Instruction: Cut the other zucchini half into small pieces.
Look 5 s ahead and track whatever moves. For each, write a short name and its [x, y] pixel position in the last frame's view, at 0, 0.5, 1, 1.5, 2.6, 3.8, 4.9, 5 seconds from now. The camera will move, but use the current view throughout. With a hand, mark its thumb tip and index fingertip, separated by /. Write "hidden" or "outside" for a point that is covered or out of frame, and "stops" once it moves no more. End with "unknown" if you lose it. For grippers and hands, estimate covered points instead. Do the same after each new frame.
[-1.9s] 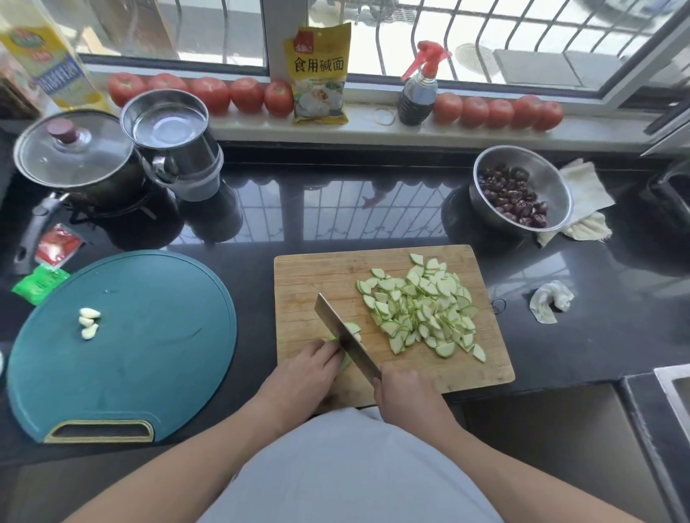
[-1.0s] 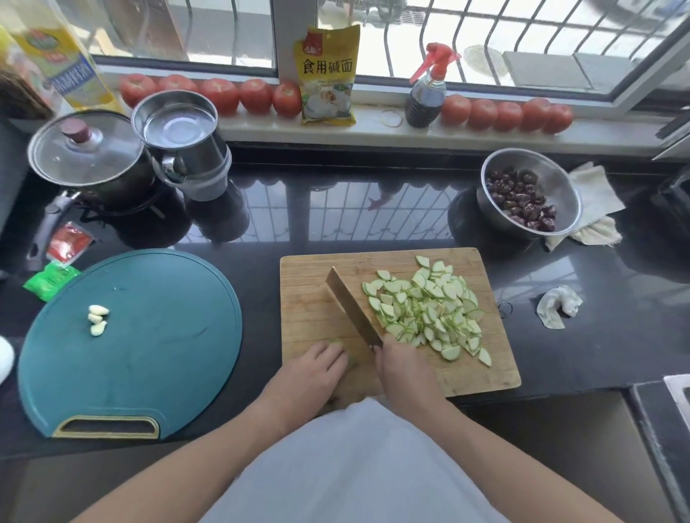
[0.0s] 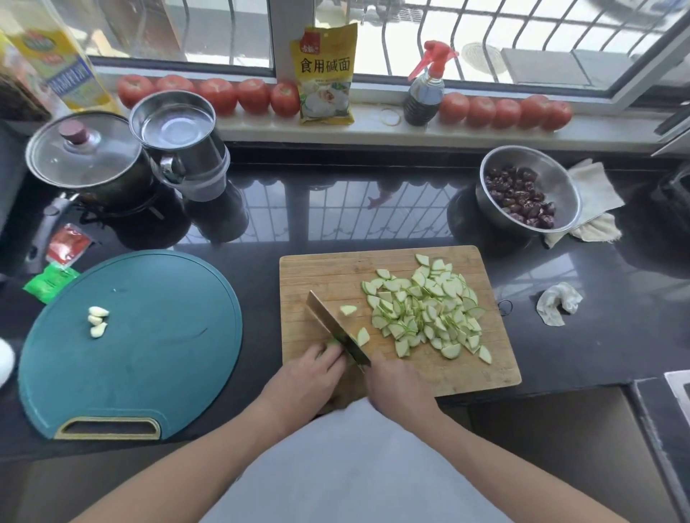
steel cleaver: [339, 331] [364, 326] [369, 343] [361, 324] [361, 339] [349, 317] [359, 339] [359, 340]
left hand: [325, 388]/[343, 363] [341, 391]/[356, 344] [333, 375]/[355, 342] [333, 372]/[355, 342] [331, 378]/[354, 339] [333, 379]/[347, 356] [316, 390]/[338, 360] [318, 388]/[340, 359]
right hand: [376, 371]/[378, 377] [394, 364]/[408, 375] [408, 380]/[411, 388] [390, 362]/[400, 373] [399, 376]/[404, 385] [376, 355]/[386, 364] [392, 375]/[399, 384] [394, 376]/[399, 385]

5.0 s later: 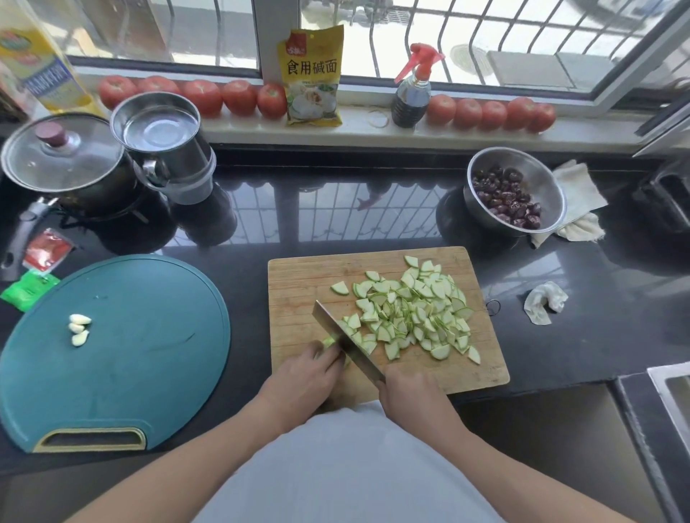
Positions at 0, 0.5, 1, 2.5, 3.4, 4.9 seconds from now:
steel cleaver: [349, 343] [344, 327] [341, 341] [345, 343] [343, 343] [346, 348]
right hand: [384, 379]/[390, 388] [372, 366]/[378, 369] [379, 379]/[383, 387] [382, 383]/[385, 391] [376, 381]/[382, 390] [381, 388]/[385, 395]

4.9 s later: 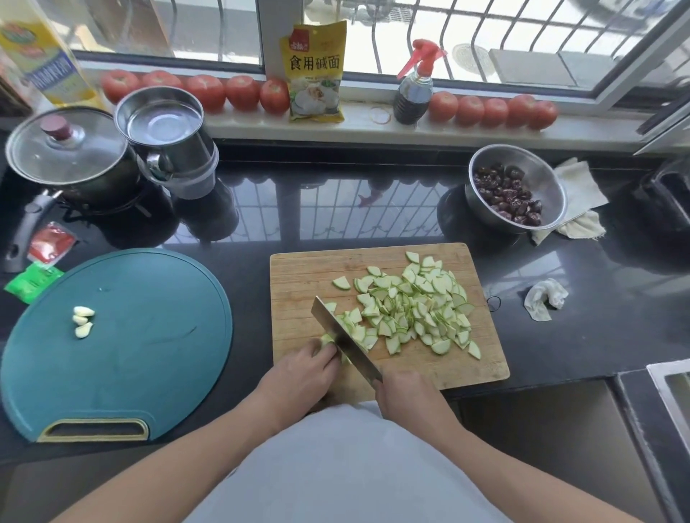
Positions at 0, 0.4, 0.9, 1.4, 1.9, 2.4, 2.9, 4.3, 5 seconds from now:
steel cleaver: [347, 342] [337, 319] [349, 343] [334, 330] [342, 336] [330, 323] [345, 344] stops
left hand: [308, 384]/[326, 366] [313, 381]/[327, 366] [305, 384]/[324, 363] [310, 386]/[328, 371] [308, 385]/[326, 361] [324, 376]/[334, 356] [309, 380]/[326, 361] [306, 385]/[323, 370] [303, 392]/[320, 377]
right hand: [382, 381]/[386, 388] [363, 358]/[370, 367] [379, 382]/[389, 392] [368, 367]/[371, 374] [373, 375]/[380, 382] [362, 358]/[367, 367] [379, 381]/[387, 389] [372, 380]/[380, 386] [373, 383]/[385, 393]

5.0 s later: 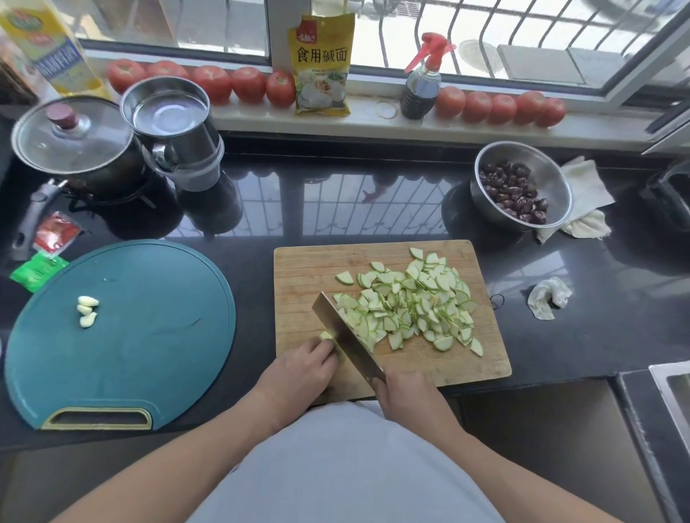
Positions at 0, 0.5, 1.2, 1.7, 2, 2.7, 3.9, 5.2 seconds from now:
steel cleaver: [349, 338] [331, 324] [336, 337] [343, 345] [333, 335] [340, 344] [328, 323] [344, 334]
right hand: [375, 377]/[387, 387] [362, 360]/[367, 371] [374, 376]/[377, 385] [378, 383]/[386, 393] [370, 373]/[373, 383] [377, 384]/[381, 392] [354, 364]/[362, 370] [370, 373]/[378, 383]

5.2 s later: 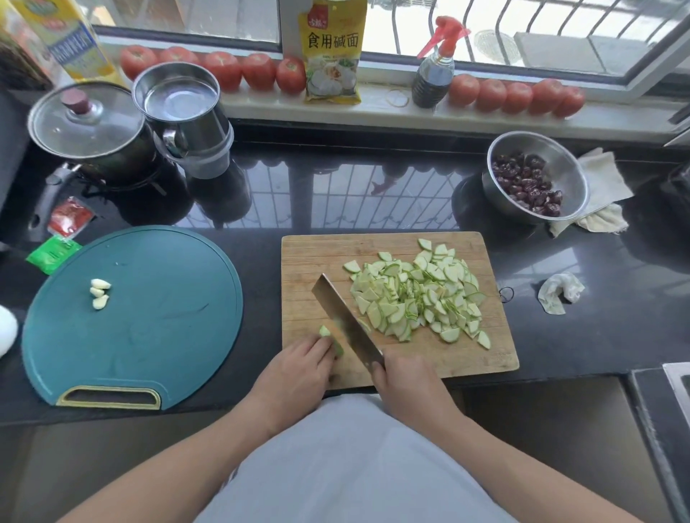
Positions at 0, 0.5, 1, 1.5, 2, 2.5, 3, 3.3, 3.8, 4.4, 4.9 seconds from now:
steel cleaver: [349, 322] [346, 337] [334, 330] [337, 327] [323, 318] [338, 337] [321, 310] [338, 335] [324, 331] [336, 340] [315, 321]
left hand: [322, 366]/[328, 353] [326, 371]/[325, 357] [319, 365]/[327, 357] [317, 371]/[323, 362] [319, 363]/[327, 355] [317, 377]/[325, 357] [318, 365]/[323, 361] [318, 373]/[320, 361] [315, 367]/[322, 361] [314, 370]/[319, 362] [314, 369]/[318, 366]
right hand: [375, 362]/[383, 371] [380, 377]/[387, 387] [371, 370]/[373, 378] [366, 367]/[374, 376] [354, 356]/[359, 365] [369, 377]/[377, 386] [351, 351]/[356, 361] [370, 375]/[377, 385] [364, 370]/[365, 375] [369, 380]/[379, 386] [352, 361]/[353, 367]

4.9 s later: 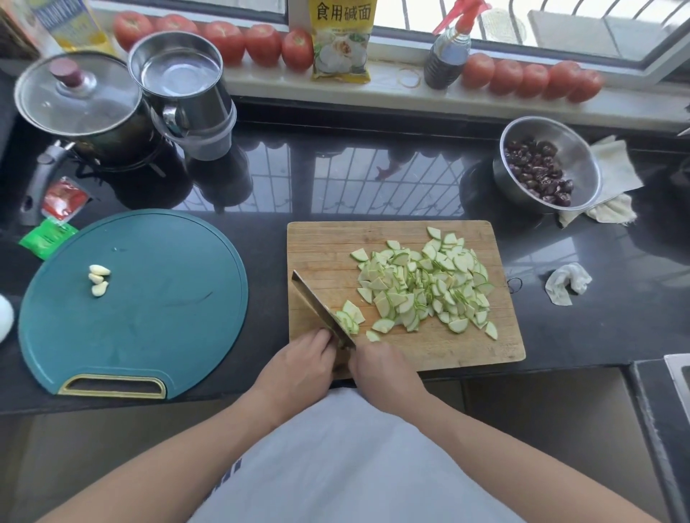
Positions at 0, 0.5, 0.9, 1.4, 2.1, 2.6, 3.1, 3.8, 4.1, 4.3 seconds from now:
steel cleaver: [323, 311] [340, 329] [340, 329] [335, 308] [338, 332] [330, 312] [338, 328] [359, 314] [367, 313] [378, 300]
left hand: [323, 360]/[326, 356] [319, 366]/[326, 354] [316, 363]/[323, 355] [316, 365]/[320, 358] [314, 364]/[323, 357] [315, 360]/[319, 360] [326, 340]/[330, 349] [334, 331]/[331, 326] [342, 316]/[338, 315] [356, 294]/[355, 299]
right hand: [361, 352]/[362, 358] [376, 369]/[384, 378] [378, 369]/[382, 378] [366, 353]/[375, 366] [376, 373]/[380, 380] [360, 354]/[370, 367] [373, 370]/[377, 378] [381, 354]/[392, 376] [391, 356]/[402, 378] [397, 342]/[404, 363]

